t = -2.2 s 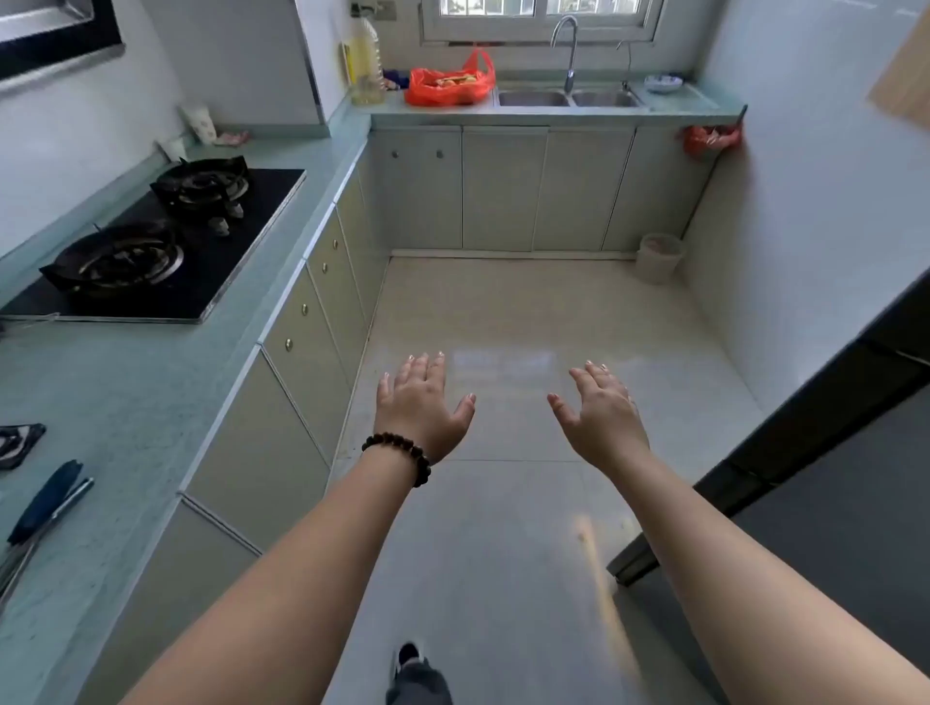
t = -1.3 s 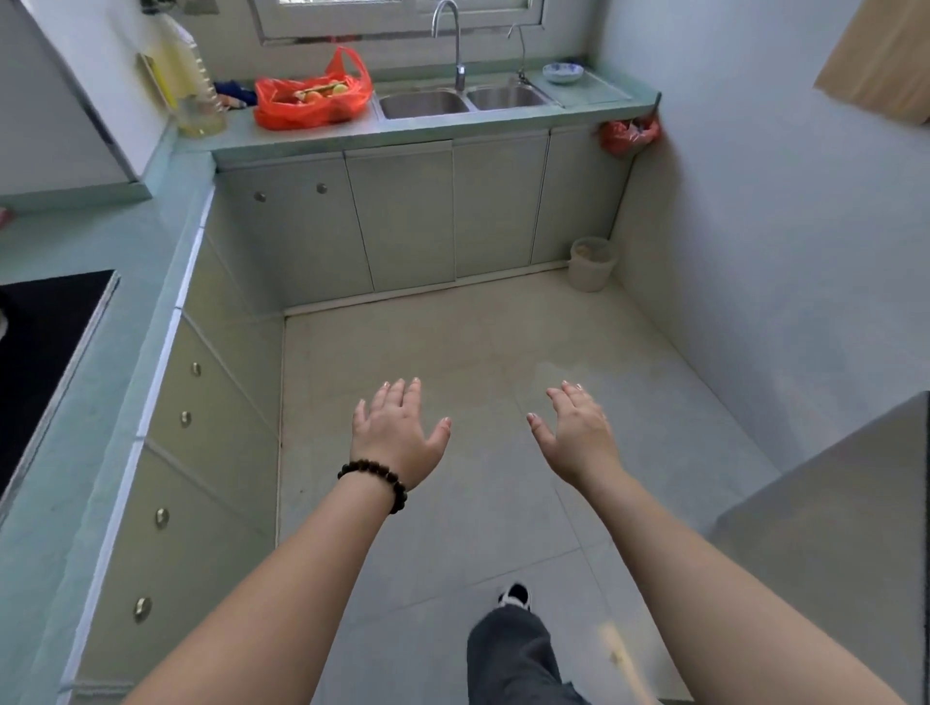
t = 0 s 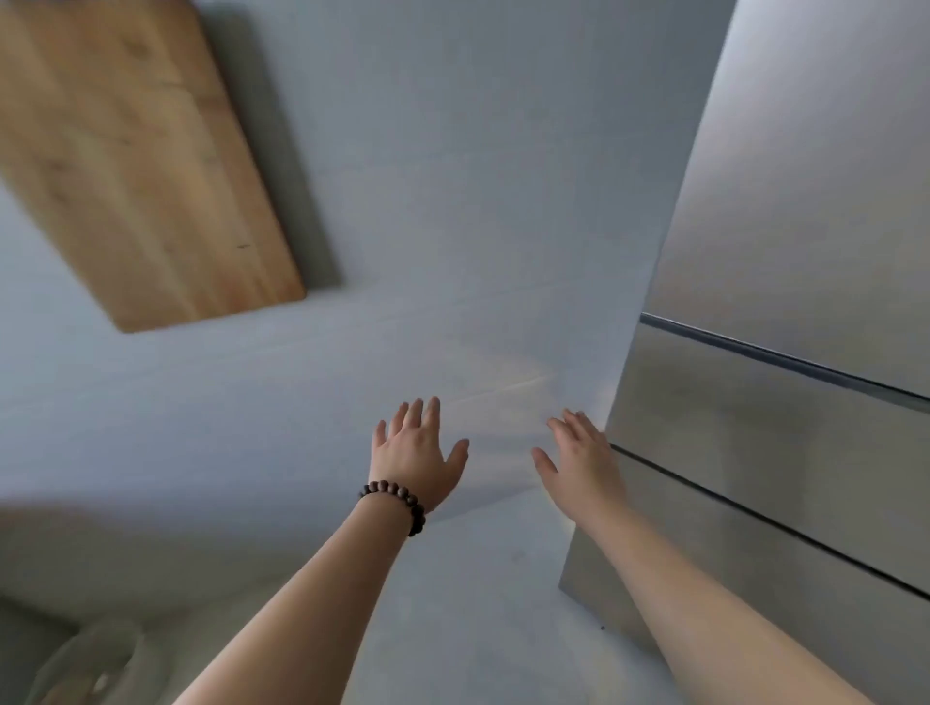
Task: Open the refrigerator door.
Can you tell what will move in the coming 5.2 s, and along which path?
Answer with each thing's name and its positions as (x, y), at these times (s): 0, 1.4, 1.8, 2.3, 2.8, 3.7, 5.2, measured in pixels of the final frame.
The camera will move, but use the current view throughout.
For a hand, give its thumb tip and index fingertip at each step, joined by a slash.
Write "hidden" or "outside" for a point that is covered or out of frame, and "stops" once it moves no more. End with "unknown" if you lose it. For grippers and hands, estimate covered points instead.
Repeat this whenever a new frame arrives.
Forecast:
upper refrigerator door: (814, 189) outside outside outside outside hidden hidden
left hand: (463, 434)/(430, 391) (531, 327)/(516, 281) (508, 346)/(499, 300) (568, 335)/(569, 273) (763, 456)/(780, 325) unknown
right hand: (536, 445)/(549, 416) (664, 233)/(662, 197) (657, 257)/(649, 222) (701, 386)/(687, 357) outside unknown

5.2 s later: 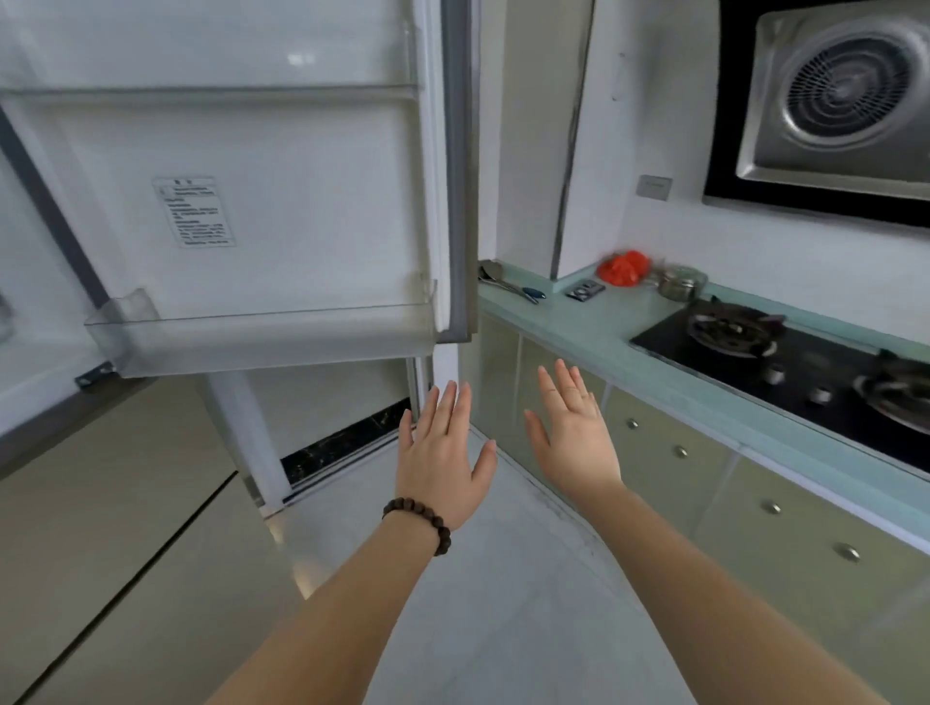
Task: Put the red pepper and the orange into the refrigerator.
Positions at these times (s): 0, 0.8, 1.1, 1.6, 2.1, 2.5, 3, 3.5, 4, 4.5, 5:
left hand: (488, 437)/(462, 383) outside outside unknown
right hand: (529, 409)/(545, 365) outside unknown

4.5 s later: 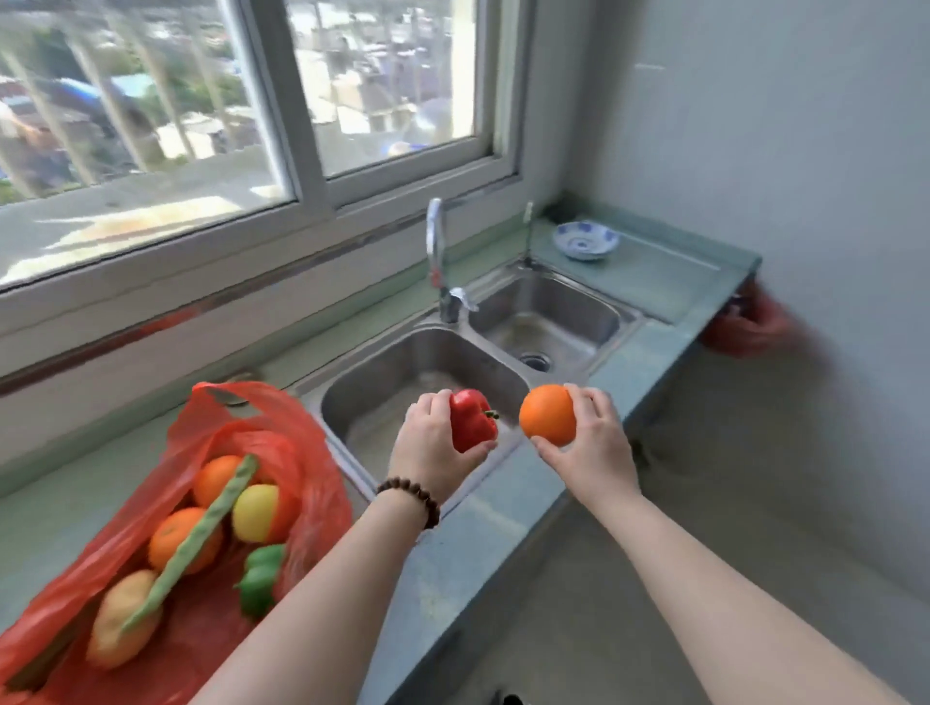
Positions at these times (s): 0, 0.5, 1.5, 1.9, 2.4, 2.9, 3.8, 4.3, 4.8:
red bell pepper: (469, 419) (808, 537) outside hidden hidden hidden hidden hidden hidden
orange: (548, 416) outside hidden hidden hidden hidden hidden hidden hidden
left hand: (492, 440)/(454, 394) (834, 581)/(796, 506) outside unknown
right hand: (533, 437)/(565, 384) (905, 646)/outside unknown

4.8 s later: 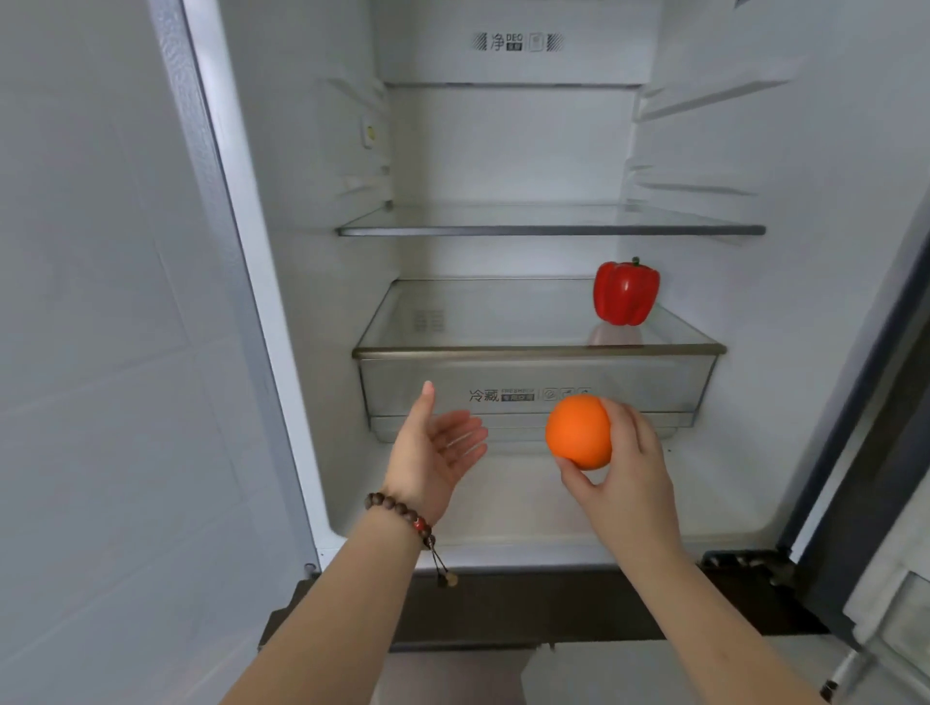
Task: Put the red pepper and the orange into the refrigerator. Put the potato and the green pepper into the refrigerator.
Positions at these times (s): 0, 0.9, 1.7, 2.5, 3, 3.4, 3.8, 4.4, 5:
orange: (580, 432) (558, 392) (424, 445) (456, 450) (456, 450) (456, 450) (456, 450) hidden hidden
clear refrigerator drawer: (535, 395) (545, 425) (556, 474) (569, 472) (573, 459) (573, 459) (573, 459) hidden hidden
left hand: (438, 386)/(474, 419) (421, 419)/(472, 458) (400, 473)/(467, 512) (392, 481)/(465, 517) (399, 543)/(441, 553) outside outside unknown
right hand: (554, 463)/(598, 400) (532, 428)/(574, 352) (425, 460)/(406, 415) (442, 398)/(463, 347) (531, 565)/(554, 489) outside outside unknown

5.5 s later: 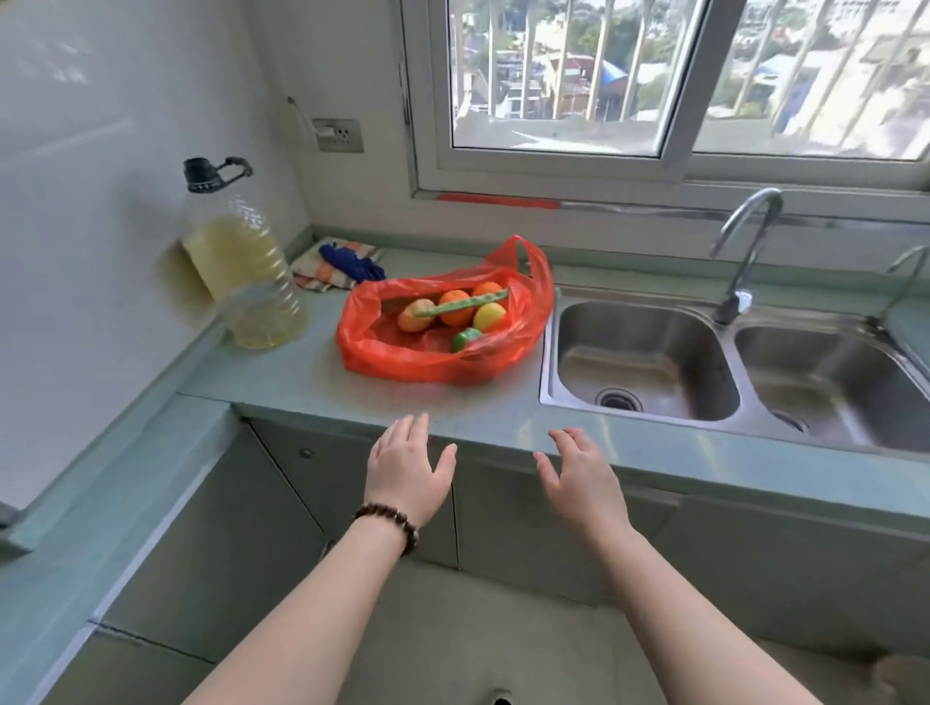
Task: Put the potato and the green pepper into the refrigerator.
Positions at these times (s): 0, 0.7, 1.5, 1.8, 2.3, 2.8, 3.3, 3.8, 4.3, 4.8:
potato: (417, 314) (417, 314) (420, 312) (416, 311) (414, 272) (532, 329) (779, 609) hidden hidden hidden
green bell pepper: (466, 339) (466, 339) (467, 351) (466, 348) (468, 307) (582, 398) outside hidden hidden hidden
left hand: (448, 441)/(420, 409) (407, 330)/(393, 308) (420, 330)/(420, 294) (416, 324)/(415, 294) (418, 287)/(411, 254) (524, 347)/(540, 309) (744, 631)/(812, 577) unknown
right hand: (540, 451)/(552, 429) (470, 336)/(483, 322) (446, 352)/(480, 322) (445, 349)/(479, 320) (444, 307)/(486, 283) (550, 383)/(611, 380) outside unknown

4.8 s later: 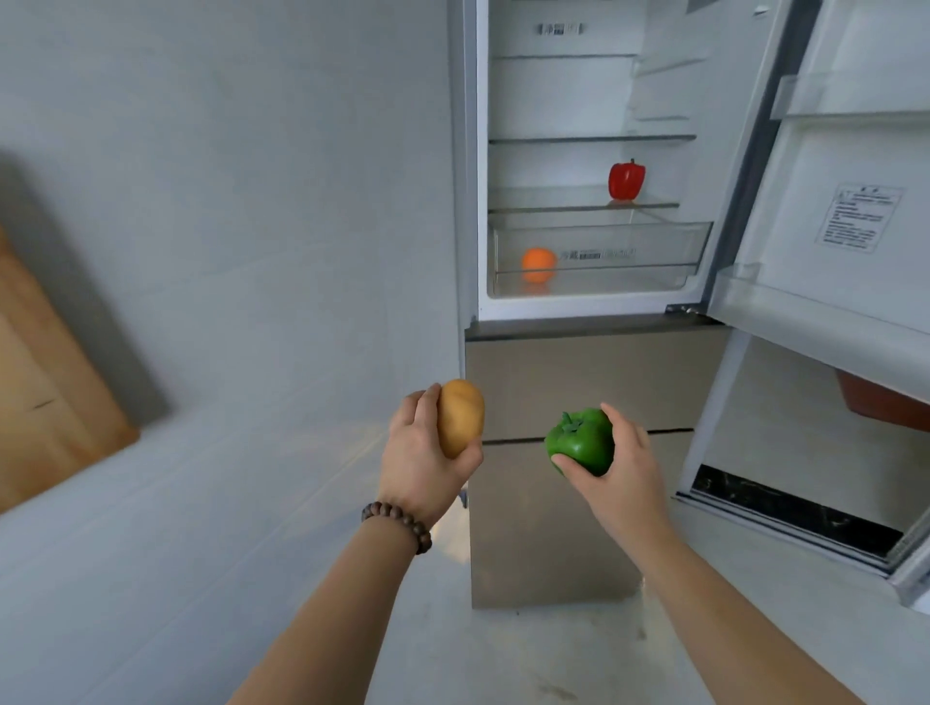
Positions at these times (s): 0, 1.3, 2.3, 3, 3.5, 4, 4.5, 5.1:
potato: (459, 416) (521, 184) stops
green bell pepper: (581, 440) (593, 180) (580, 181) (589, 178) stops
left hand: (478, 437)/(438, 384) (536, 188)/(515, 172) (580, 185)/(567, 171) (595, 179)/(572, 170) (592, 176)/(571, 175) (598, 175)/(567, 169) (591, 193)/(564, 179) (571, 277)/(540, 252)
right hand: (554, 456)/(601, 401) (580, 182)/(602, 153) (578, 176)/(581, 166) (613, 180)/(635, 167) (605, 176)/(624, 163) (611, 173)/(628, 164) (616, 180)/(627, 171) (607, 279)/(617, 260)

